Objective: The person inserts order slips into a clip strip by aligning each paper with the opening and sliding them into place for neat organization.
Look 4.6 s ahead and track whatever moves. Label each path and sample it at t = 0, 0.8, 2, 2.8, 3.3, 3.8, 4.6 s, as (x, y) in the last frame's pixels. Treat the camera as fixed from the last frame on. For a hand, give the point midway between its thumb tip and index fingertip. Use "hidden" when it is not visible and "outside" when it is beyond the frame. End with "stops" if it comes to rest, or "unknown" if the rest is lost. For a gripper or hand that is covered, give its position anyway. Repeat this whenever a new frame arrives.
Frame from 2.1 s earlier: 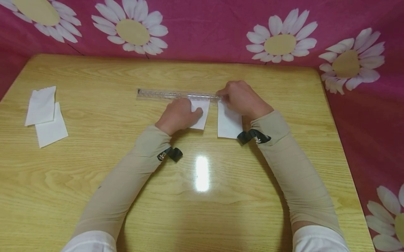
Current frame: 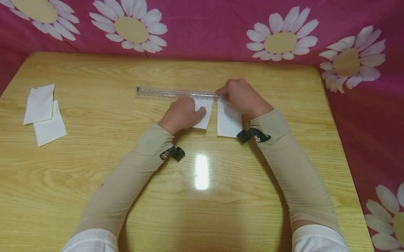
white paper order slip: (199, 113) (201, 113) (203, 114) (206, 116) (208, 117) stops
left hand: (200, 113) (203, 113) (205, 113) (207, 114) (200, 116) (198, 116) (129, 87)

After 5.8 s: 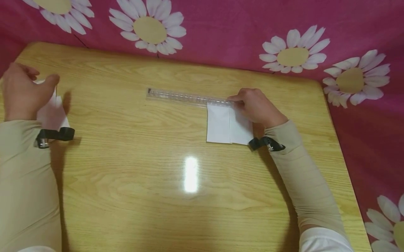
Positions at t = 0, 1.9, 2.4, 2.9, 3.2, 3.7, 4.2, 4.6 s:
white paper order slip: (42, 102) hidden (43, 92) (52, 88) (62, 87) (77, 87) (94, 90) (106, 92)

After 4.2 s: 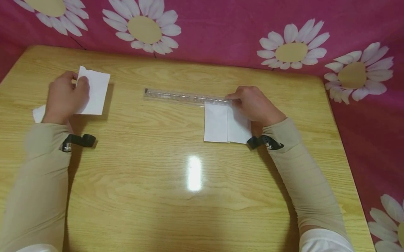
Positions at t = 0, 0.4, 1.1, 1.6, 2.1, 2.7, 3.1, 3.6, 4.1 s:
white paper order slip: (91, 92) (102, 93) (119, 100) (124, 103) (127, 103) (130, 106) (131, 108) (133, 108) (135, 109)
left hand: (91, 82) (103, 84) (120, 88) (125, 90) (130, 93) (133, 99) stops

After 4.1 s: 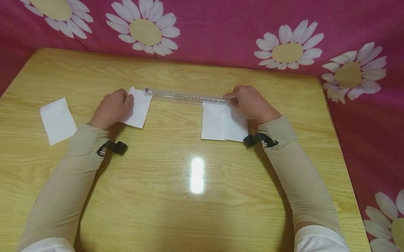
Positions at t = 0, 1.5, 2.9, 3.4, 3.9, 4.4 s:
white paper order slip: (136, 108) (144, 109) (150, 111) (151, 111) (153, 112) (156, 112)
left hand: (136, 100) (147, 103) (154, 105) (155, 105) (157, 105) (160, 105)

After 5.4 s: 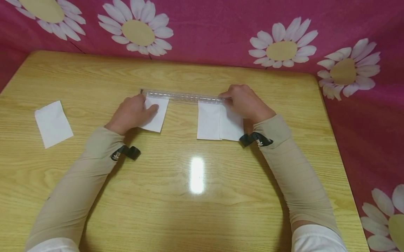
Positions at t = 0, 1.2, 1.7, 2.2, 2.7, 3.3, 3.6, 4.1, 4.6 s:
white paper order slip: (153, 113) (159, 112) (160, 112) (161, 112) (162, 112) (163, 112) (164, 112) stops
left hand: (158, 108) (161, 106) (163, 106) (164, 107) (165, 107) (166, 108) (166, 108) stops

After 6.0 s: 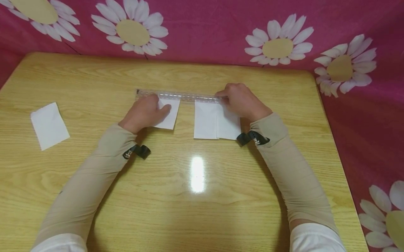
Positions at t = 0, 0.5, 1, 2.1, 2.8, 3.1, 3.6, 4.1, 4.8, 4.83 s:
white paper order slip: (166, 113) (168, 113) (169, 112) (172, 112) (173, 112) (174, 113) stops
left hand: (169, 109) (170, 109) (172, 110) (174, 111) (175, 111) (176, 111) stops

